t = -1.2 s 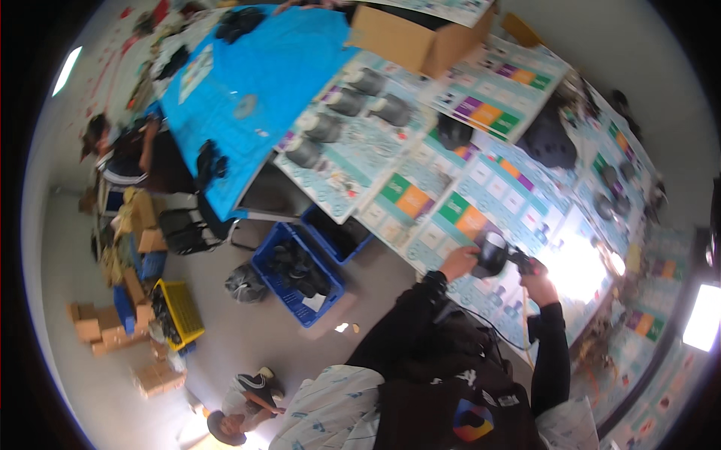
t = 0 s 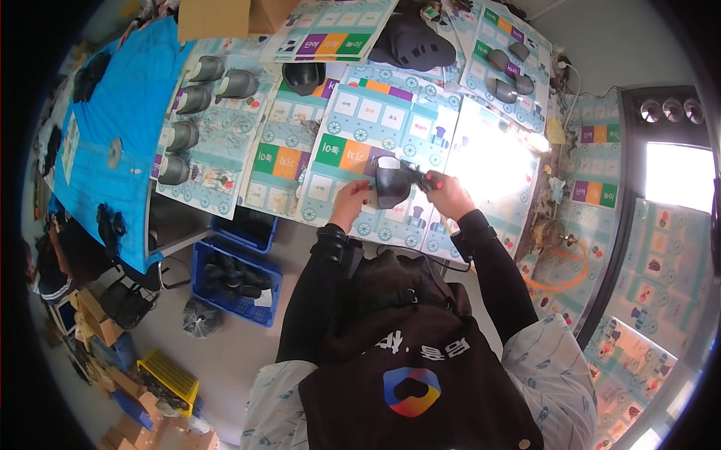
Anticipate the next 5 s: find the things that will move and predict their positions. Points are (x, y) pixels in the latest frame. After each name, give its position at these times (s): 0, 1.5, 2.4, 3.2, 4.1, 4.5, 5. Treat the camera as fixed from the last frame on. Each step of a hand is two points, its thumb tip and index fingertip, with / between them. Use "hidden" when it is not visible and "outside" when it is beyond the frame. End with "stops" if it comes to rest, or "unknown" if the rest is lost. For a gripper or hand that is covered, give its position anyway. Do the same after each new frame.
gray molded shell with white patch: (391, 182) (391, 180) (391, 181) (398, 188) (234, 143) (209, 127) (209, 127)
black spray gun: (421, 179) (424, 184) (424, 177) (526, 261) (522, 253) (518, 261) (518, 261)
left hand: (367, 192)/(370, 184) (360, 180)/(361, 178) (364, 178)/(364, 179) (369, 182)/(363, 184) (232, 159)/(233, 160) (215, 147)/(216, 151) (218, 195)/(218, 192)
right hand: (432, 194)/(423, 186) (436, 197)/(424, 187) (435, 194)/(427, 181) (513, 263)/(520, 254) (515, 265)/(520, 260) (489, 272)/(492, 266) (484, 211)/(485, 206)

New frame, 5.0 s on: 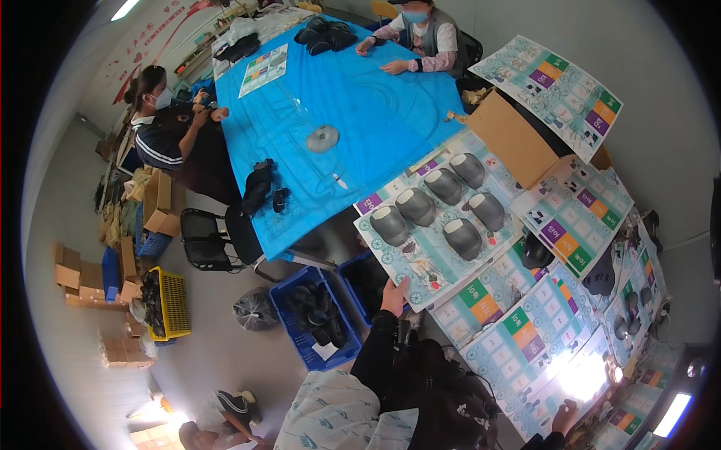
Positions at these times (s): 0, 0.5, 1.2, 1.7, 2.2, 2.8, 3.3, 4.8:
gray molded shell with white patch: (463, 238) (451, 233) (356, 125) (324, 85) (339, 81) (339, 81) hidden hidden
printed board with gray shells: (439, 219) (426, 214) (356, 133) (318, 94) stops
printed train-pattern board: (575, 211) (575, 211) (575, 211) (575, 211) (575, 211) (587, 215) (587, 199) (449, 233)
left hand: (404, 278)/(404, 273) (383, 271)/(385, 263) (314, 189)/(316, 183) (291, 132)/(292, 128) unknown
right hand: (565, 407)/(567, 404) (570, 413)/(573, 407) (515, 318)/(515, 307) (530, 341)/(531, 332) (520, 328)/(523, 324) (540, 406)/(543, 402) (539, 445)/(541, 441) (535, 445)/(537, 442)

